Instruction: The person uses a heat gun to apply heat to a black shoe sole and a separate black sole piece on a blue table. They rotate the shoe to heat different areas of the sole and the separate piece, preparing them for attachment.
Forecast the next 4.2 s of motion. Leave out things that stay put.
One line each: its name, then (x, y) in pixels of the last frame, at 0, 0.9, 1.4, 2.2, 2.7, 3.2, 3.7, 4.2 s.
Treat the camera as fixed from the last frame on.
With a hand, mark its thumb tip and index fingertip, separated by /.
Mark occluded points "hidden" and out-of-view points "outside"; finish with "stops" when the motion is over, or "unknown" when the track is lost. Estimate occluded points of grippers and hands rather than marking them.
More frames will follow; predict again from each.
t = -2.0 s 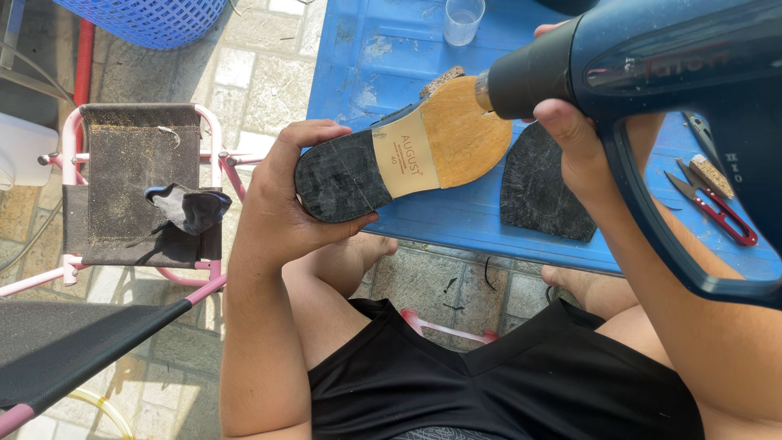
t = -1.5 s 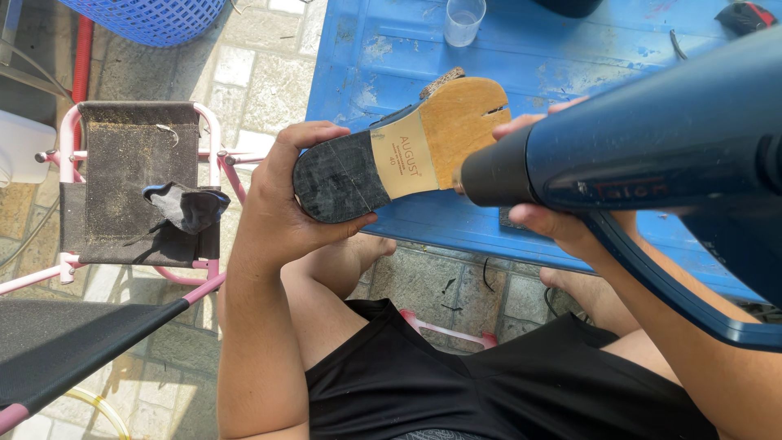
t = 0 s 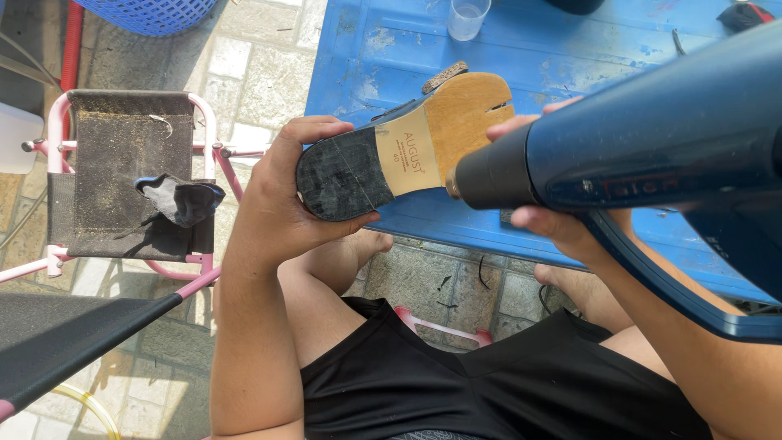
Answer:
dark blue heat gun: (666, 156) (696, 73) (674, 108) (704, 146) (720, 85) (694, 75) (702, 146) (719, 115)
left hand: (381, 220)/(345, 129) (377, 225)/(351, 134) (387, 251)/(355, 134) (380, 223)/(312, 105) (379, 229)/(350, 131) stops
right hand: (512, 219)/(547, 117) (554, 96)/(598, 40) (523, 161)/(574, 65) (572, 164)/(630, 92) (577, 114)/(619, 46) (561, 121)/(583, 38) (556, 210)/(577, 111) (576, 139)/(621, 79)

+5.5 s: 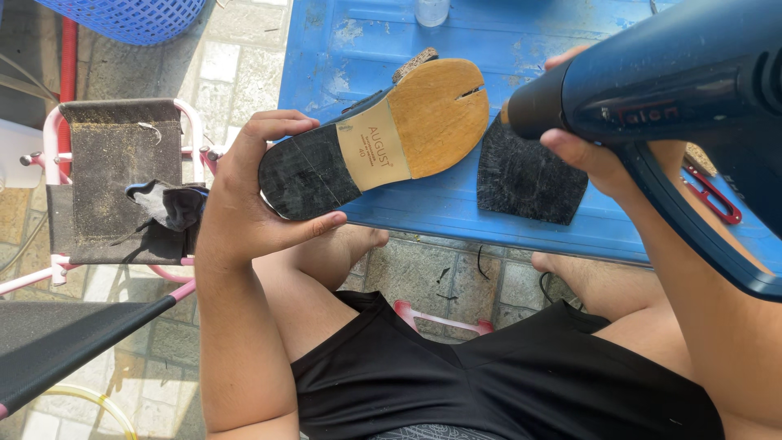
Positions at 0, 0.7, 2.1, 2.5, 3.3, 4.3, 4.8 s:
black leather loafer with tan sole: (371, 144) (373, 145) (375, 147) (373, 139) (373, 140) (372, 136) (369, 124)
dark blue heat gun: (678, 104) (642, 60) (641, 52) (632, 132) (666, 48) (665, 120) (659, 39)
left hand: (344, 219)/(307, 127) (351, 219)/(309, 128) (359, 229)/(311, 128) (356, 219)/(280, 110) (351, 217)/(307, 118) (350, 195)/(319, 140) (348, 174)/(335, 145)
right hand: (540, 140)/(576, 78) (499, 148)/(510, 52) (508, 108)/(536, 32) (494, 206)/(516, 98) (537, 79)/(574, 53) (532, 170)/(577, 88) (565, 74)/(590, 21)

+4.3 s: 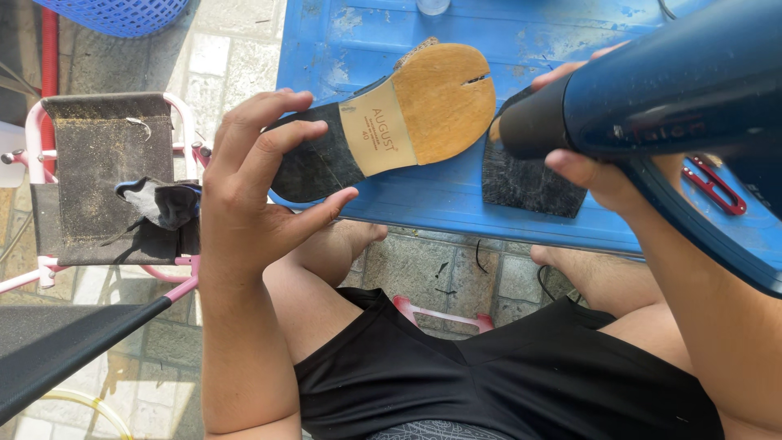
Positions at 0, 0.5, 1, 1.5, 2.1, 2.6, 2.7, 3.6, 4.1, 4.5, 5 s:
black leather loafer with tan sole: (376, 127) (372, 114) (365, 112) (366, 100) (364, 98) (377, 114) (375, 119) (355, 109) (352, 119) (362, 121) (364, 118)
dark blue heat gun: (687, 108) (684, 20) (649, 93) (706, 32) (690, 48) (700, 37) (694, 34) outside (643, 63) (645, 59) (663, 72)
left hand: (352, 190)/(320, 132) (350, 168)/(337, 137) (349, 163)/(343, 133) (400, 141)/(415, 87) (406, 147)/(407, 99) (358, 171)/(350, 86) (333, 189)/(347, 94) (361, 188)/(277, 93) (348, 195)/(268, 105) (357, 197)/(285, 107) (357, 195)/(286, 108)
right hand: (544, 162)/(592, 75) (583, 59)/(607, 3) (524, 169)/(550, 57) (577, 65)/(608, 25) (567, 119)/(576, 27) (554, 82)/(594, 16) (558, 77)/(595, 16) (492, 42)/outside (516, 139)/(559, 19) (514, 149)/(535, 58) (517, 156)/(593, 24)

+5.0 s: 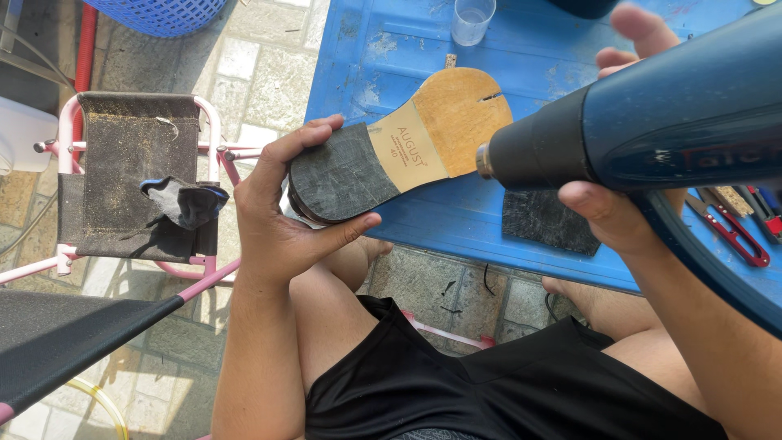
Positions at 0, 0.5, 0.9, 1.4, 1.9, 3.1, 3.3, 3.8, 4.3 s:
black leather loafer with tan sole: (401, 148) (401, 148) (403, 148) (408, 155) (401, 172) (435, 181) stops
dark blue heat gun: (696, 128) (697, 132) (699, 112) (703, 81) (742, 77) (778, 103) outside outside outside
left hand: (382, 217)/(324, 131) (384, 218)/(326, 132) (381, 218)/(326, 134) (389, 237)/(337, 145) (379, 240)/(374, 140) (489, 232)/(473, 60) (496, 236)/(494, 54) (653, 260)/outside (659, 231)/outside
right hand: (544, 193)/(630, 76) (572, 200)/(604, 82) (565, 170)/(599, 98) (568, 114)/(590, 69) (542, 117)/(599, 44) (595, 145)/(619, 100) (661, 163)/(690, 94) (693, 273)/(648, 164) (747, 287)/(761, 269)

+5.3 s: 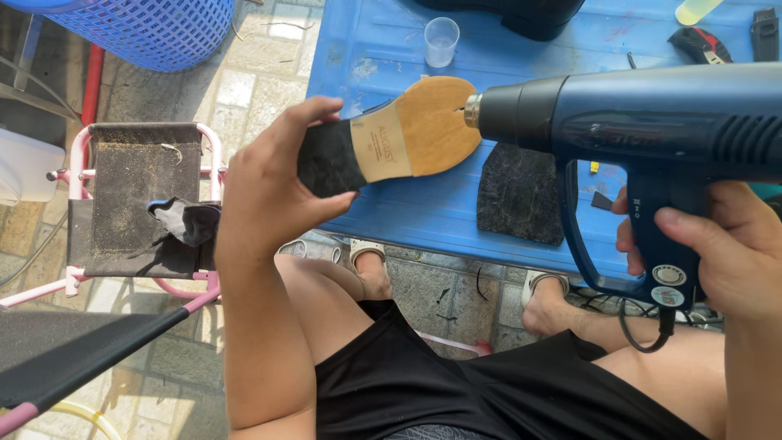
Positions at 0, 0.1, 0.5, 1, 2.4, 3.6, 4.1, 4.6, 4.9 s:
black leather loafer with tan sole: (381, 143) (385, 146) (394, 143) (393, 141) (403, 134) (395, 134) (398, 139) (365, 171) (354, 175)
dark blue heat gun: (660, 132) (667, 124) (668, 101) (669, 102) (629, 169) (681, 122) (648, 159) (637, 124) (599, 127)
left hand: (350, 196)/(334, 105) (363, 199)/(331, 98) (370, 196)/(336, 114) (370, 192)/(336, 113) (384, 179)/(392, 99) (393, 160)/(392, 99) (396, 159)/(391, 105) (362, 202)/(355, 124) (348, 168)/(351, 125)
right hand: (671, 216)/(652, 185) (674, 204)/(659, 179) (666, 179)/(659, 172) (667, 190)/(646, 169) (628, 244)/(613, 214) (658, 178)/(637, 166) (634, 216)/(613, 179) (627, 187)/(608, 154) (593, 186)/(571, 145)

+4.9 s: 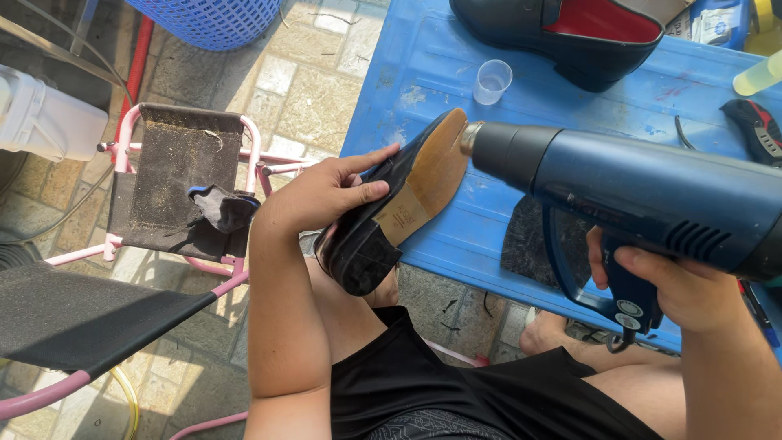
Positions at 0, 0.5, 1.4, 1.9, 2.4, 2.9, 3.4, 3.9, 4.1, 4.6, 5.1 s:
black leather loafer with tan sole: (392, 202) (396, 197) (404, 195) (422, 191) (416, 199) (416, 199) (416, 199) (416, 199) (416, 199) (418, 193) (414, 187)
dark blue heat gun: (635, 198) (640, 230) (667, 230) (679, 227) (665, 250) (686, 275) (680, 271) (687, 285) (680, 281) (675, 219) (665, 246)
left hand: (387, 192)/(393, 148) (383, 170)/(399, 144) (381, 165)/(404, 125) (426, 223)/(424, 142) (519, 264)/(545, 137) (619, 248)/(696, 199) (617, 260)/(709, 209) (686, 271)/(739, 232) (682, 272)/(740, 231) (413, 268)/(405, 175) (421, 238)/(437, 142)
right hand: (619, 253)/(605, 208) (621, 278)/(611, 242) (654, 280)/(646, 266) (671, 286)/(649, 256) (647, 296)/(643, 258) (692, 344)/(710, 337) (535, 363)/(542, 343) (604, 347)/(641, 269) (635, 335)/(694, 223) (621, 255)/(615, 226) (591, 269)/(596, 243)

